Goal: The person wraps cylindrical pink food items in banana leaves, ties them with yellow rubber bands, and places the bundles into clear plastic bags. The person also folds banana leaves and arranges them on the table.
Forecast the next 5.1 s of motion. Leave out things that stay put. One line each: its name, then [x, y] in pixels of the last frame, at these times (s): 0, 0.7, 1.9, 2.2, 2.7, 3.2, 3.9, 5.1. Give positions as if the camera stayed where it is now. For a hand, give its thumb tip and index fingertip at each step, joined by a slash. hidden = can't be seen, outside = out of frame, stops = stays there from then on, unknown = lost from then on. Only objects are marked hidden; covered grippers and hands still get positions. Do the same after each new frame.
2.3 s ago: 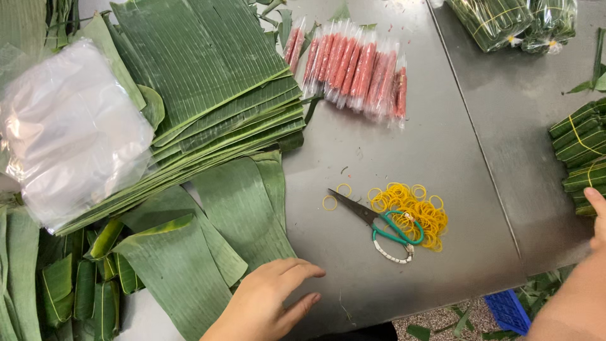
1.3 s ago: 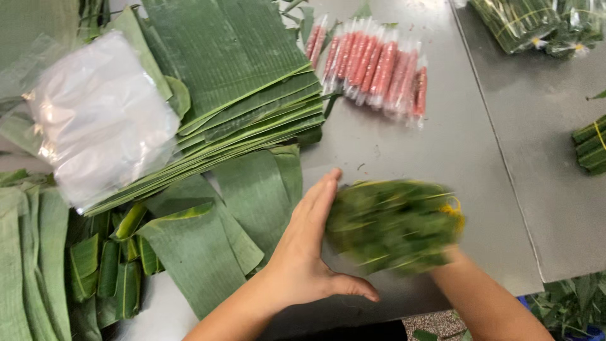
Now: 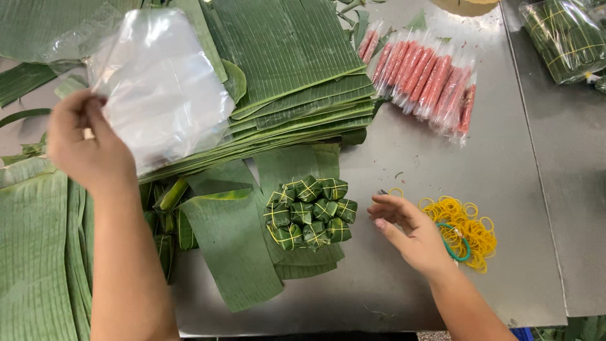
bundle of banana-leaf rolls: [309, 213] [309, 213] [309, 213] [309, 213] [309, 213] [309, 213] [309, 213] [306, 200]
clear plastic bag: [151, 81] [328, 307] [296, 243] [299, 226] [306, 230] [313, 205] [317, 213] [312, 207]
left hand: [102, 103]/[107, 105] outside [274, 173]/[281, 166] [264, 175]/[266, 172] [260, 230]/[258, 205] [266, 234]/[262, 213] [264, 237]/[260, 217] [261, 225]/[265, 216]
right hand: [377, 227]/[374, 202] outside/[362, 328] [349, 169]/[346, 169] [341, 175]/[332, 179] [361, 213]/[350, 200] [353, 217]/[339, 193] [344, 220]/[340, 199] [333, 217]/[330, 197]

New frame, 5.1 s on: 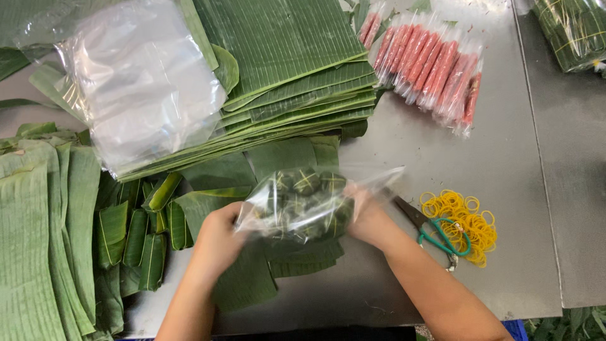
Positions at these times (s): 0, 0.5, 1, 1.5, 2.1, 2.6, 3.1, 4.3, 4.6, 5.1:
bundle of banana-leaf rolls: [301, 205] [340, 322] hidden hidden hidden [389, 256] [374, 280] [343, 170] [363, 316] [357, 293]
clear plastic bag: [308, 205] [344, 288] [370, 281] [367, 212] [366, 238] [352, 233] [348, 256] [329, 172] [358, 255] [354, 270]
yellow rubber band: hidden hidden hidden hidden hidden hidden [378, 190] [269, 262] [352, 178] [382, 134]
left hand: [255, 224]/[259, 214] [286, 242]/[285, 239] [310, 303]/[301, 281] [330, 260]/[340, 240] [323, 227]/[334, 207] [341, 238]/[361, 213] [339, 269]/[364, 250] [215, 196]/[239, 204] [340, 209]/[327, 212] [393, 166]/[367, 170]
right hand: [329, 215]/[326, 194] [371, 217]/[370, 213] [437, 258]/[420, 251] [417, 201]/[405, 193] [385, 229]/[384, 217] [376, 214]/[384, 200] [381, 207]/[383, 200] [336, 243]/[324, 281] [440, 159]/[398, 184] [507, 117]/[417, 128]

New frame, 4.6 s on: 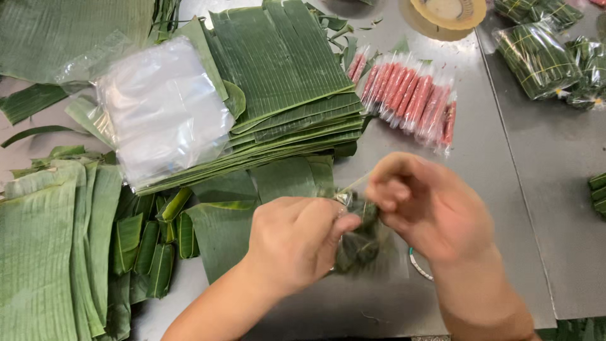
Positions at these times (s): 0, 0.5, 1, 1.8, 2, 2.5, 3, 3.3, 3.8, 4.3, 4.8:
bundle of banana-leaf rolls: [358, 237] [353, 247] [407, 268] [392, 192] [390, 192] [387, 183] [399, 189] [464, 156] [497, 34] stops
bundle of banana-leaf rolls: [597, 194] [597, 194] [597, 194] [597, 194] [597, 194] [597, 194] [597, 194] [597, 194] [597, 194] outside outside
clear plastic bag: [358, 232] [353, 247] [407, 259] [392, 192] [390, 192] [387, 181] [403, 188] [464, 156] [497, 34] stops
yellow rubber band: [354, 185] [381, 148] [383, 174] [387, 211] [393, 235] [420, 204] [439, 182] hidden hidden hidden hidden
left hand: [344, 210]/[333, 212] [390, 174]/[368, 178] [392, 174]/[384, 189] [363, 233]/[377, 227] [398, 252]/[404, 234] [380, 231]/[388, 214] [440, 304]/[460, 276] [388, 301]/[392, 259] [343, 277]/[345, 248] [342, 277]/[344, 256] [373, 265]/[376, 246]
right hand: [432, 171]/[396, 193] [487, 135]/[412, 144] [409, 152]/[393, 147] [402, 202]/[404, 191] [404, 203]/[403, 193] [391, 223]/[394, 212] [388, 229]/[383, 210] [518, 163]/[473, 152] outside outside [571, 233]/outside

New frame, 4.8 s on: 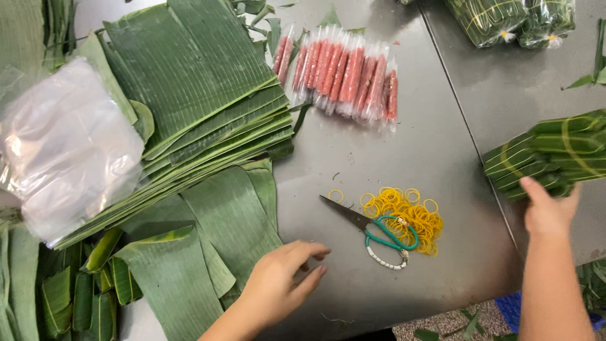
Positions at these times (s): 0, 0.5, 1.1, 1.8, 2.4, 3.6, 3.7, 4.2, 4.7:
bundle of banana-leaf rolls: [547, 156] [450, 141] [316, 158] [211, 226] [170, 252] [180, 258] stops
clear plastic bag: hidden hidden hidden hidden hidden [63, 142] outside outside outside
left hand: [324, 270]/[325, 249] [436, 178]/[421, 101] [311, 208]/[276, 154] [262, 271]/[195, 201] [246, 272]/[201, 201] [32, 168]/[37, 168] outside outside outside
right hand: [526, 181]/[570, 161] [443, 174]/[468, 141] [325, 214]/[326, 165] [268, 253]/[259, 165] [263, 271]/[251, 184] [316, 221]/[308, 189] [318, 217]/[312, 185] outside outside/[302, 338]

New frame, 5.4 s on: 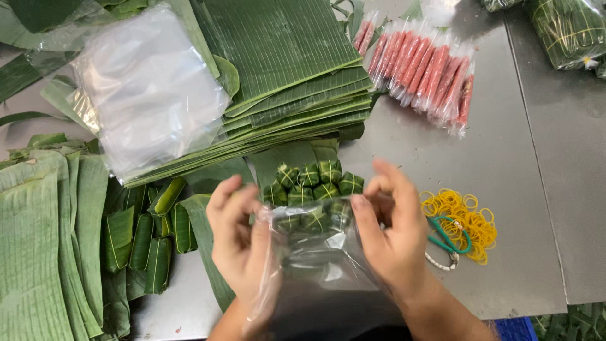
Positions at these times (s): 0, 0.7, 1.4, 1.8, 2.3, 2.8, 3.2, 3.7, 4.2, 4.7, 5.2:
clear plastic bag: [317, 265] [325, 207] [335, 216] [302, 221] [321, 202] [311, 217] [326, 218] [323, 213] [325, 231] [322, 214] [319, 208]
left hand: [269, 219]/[256, 198] [265, 177]/[271, 172] [268, 200]/[272, 202] [253, 218]/[255, 204] [256, 222]/[260, 203] [269, 241]/[257, 208] [275, 239]/[264, 211] [269, 206]/[273, 193] [280, 188]/[281, 188] [275, 209]/[279, 189] [266, 215]/[266, 203]
right hand: [361, 204]/[373, 178] [349, 180]/[341, 174] [362, 207]/[354, 198] [356, 211]/[346, 206] [358, 221]/[352, 221] [359, 220]/[351, 213] [357, 209]/[344, 198] [341, 187]/[331, 175] [332, 181]/[327, 190] [333, 203]/[321, 190] [341, 221]/[336, 207]

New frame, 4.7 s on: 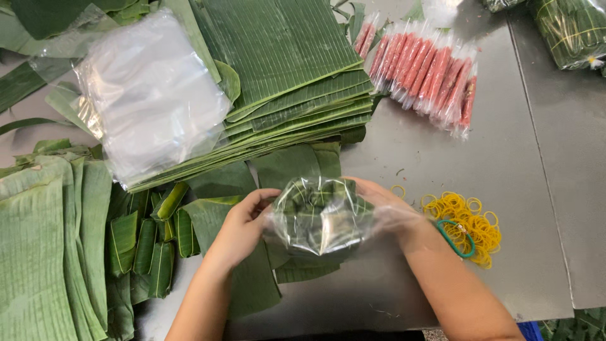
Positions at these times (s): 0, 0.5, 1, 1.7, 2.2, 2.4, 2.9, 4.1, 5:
bundle of banana-leaf rolls: [320, 215] [310, 212] [381, 266] [364, 251] [401, 264] [407, 262] [484, 300] hidden hidden
clear plastic bag: [324, 218] [321, 211] [376, 251] [362, 229] [379, 230] [381, 236] [383, 234] [346, 285] [356, 220]
yellow rubber band: [398, 191] [398, 191] [398, 191] [398, 191] [398, 191] [398, 191] [398, 191] hidden [384, 212]
left hand: [276, 212]/[281, 192] [267, 218]/[267, 206] [305, 296]/[325, 297] [282, 239]/[295, 231] [348, 274]/[338, 257] [335, 275]/[333, 266] [346, 245]/[354, 231] [346, 286]/[363, 283] [355, 174]/[342, 180]
right hand: [335, 206]/[323, 193] [343, 223]/[338, 209] [435, 215]/[442, 215] [450, 240]/[440, 226] [461, 237]/[438, 214] [472, 252]/[447, 229] [427, 242]/[425, 229] [367, 250]/[372, 245] [503, 212]/[459, 219]

